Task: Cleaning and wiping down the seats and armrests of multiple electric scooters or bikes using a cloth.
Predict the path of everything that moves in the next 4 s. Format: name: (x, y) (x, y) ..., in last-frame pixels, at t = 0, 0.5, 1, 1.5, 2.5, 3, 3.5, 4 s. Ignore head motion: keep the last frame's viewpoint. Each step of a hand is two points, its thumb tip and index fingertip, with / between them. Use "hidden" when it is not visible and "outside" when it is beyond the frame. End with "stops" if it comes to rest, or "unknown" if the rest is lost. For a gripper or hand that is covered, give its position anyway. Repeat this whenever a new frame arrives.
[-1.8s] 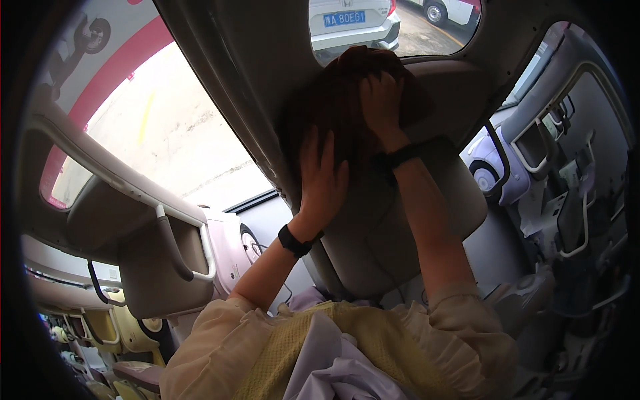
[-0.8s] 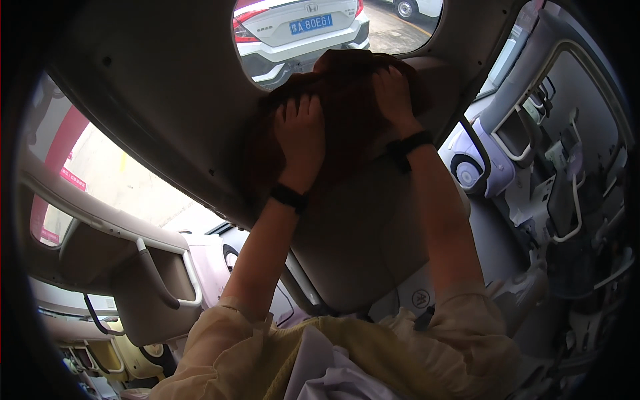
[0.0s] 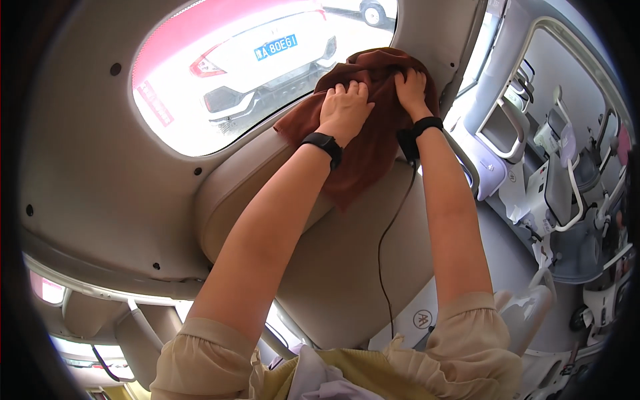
brown cleaning cloth: (372, 115) (381, 116) (382, 122) (309, 170) (264, 224) (306, 192) (283, 238) (334, 288)
left hand: (370, 105)/(361, 88) (383, 99)/(376, 83) (373, 104)/(384, 86) (300, 183)/(298, 154) (260, 236)/(227, 230) (290, 196)/(280, 174) (269, 248)/(270, 225) (317, 292)/(311, 273)
right hand: (396, 73)/(403, 69) (417, 92)/(428, 92) (382, 130)/(395, 133) (307, 175)/(331, 157) (270, 225)/(275, 224) (322, 164)/(325, 158) (292, 245)/(295, 229) (349, 280)/(353, 266)

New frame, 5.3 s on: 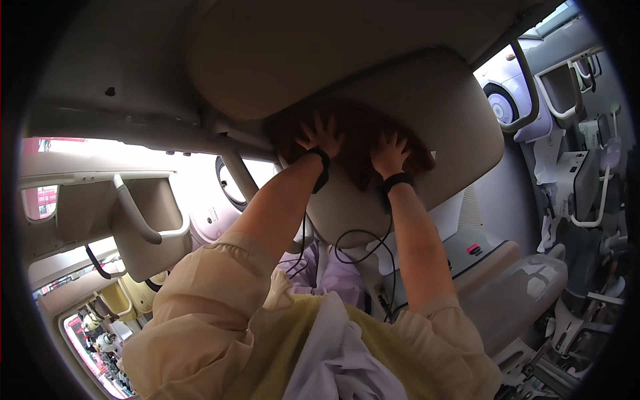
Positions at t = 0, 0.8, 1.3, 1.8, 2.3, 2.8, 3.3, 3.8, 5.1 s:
brown cleaning cloth: (353, 138) (352, 189) (372, 176) (355, 179) (362, 175) (396, 156) (393, 141) (417, 146) (390, 227)
left hand: (344, 134)/(331, 116) (348, 202)/(336, 180) (366, 194)/(362, 167) (346, 208)/(349, 179) (368, 201)/(359, 173) (395, 166)/(392, 141) (386, 142)/(382, 119) (411, 160)/(411, 136) (384, 242)/(400, 231)
right hand: (372, 147)/(381, 133) (364, 217)/(368, 203) (394, 188)/(408, 172) (367, 212)/(373, 197) (384, 207)/(391, 196) (417, 170)/(432, 157) (403, 151)/(411, 137) (427, 162)/(439, 151) (382, 256)/(396, 242)

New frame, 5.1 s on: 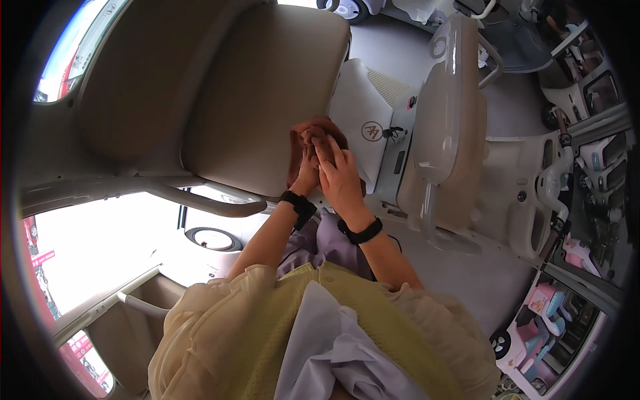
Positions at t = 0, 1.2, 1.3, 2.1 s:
brown cleaning cloth: (315, 145) (430, 79) (431, 78) (436, 121)
left hand: (332, 163)/(331, 143) (433, 53)/(432, 45) (435, 54)/(433, 45) (431, 87)/(421, 97)
right hand: (325, 168)/(320, 146) (450, 57)/(450, 41) (451, 57)/(452, 42) (466, 137)/(468, 120)

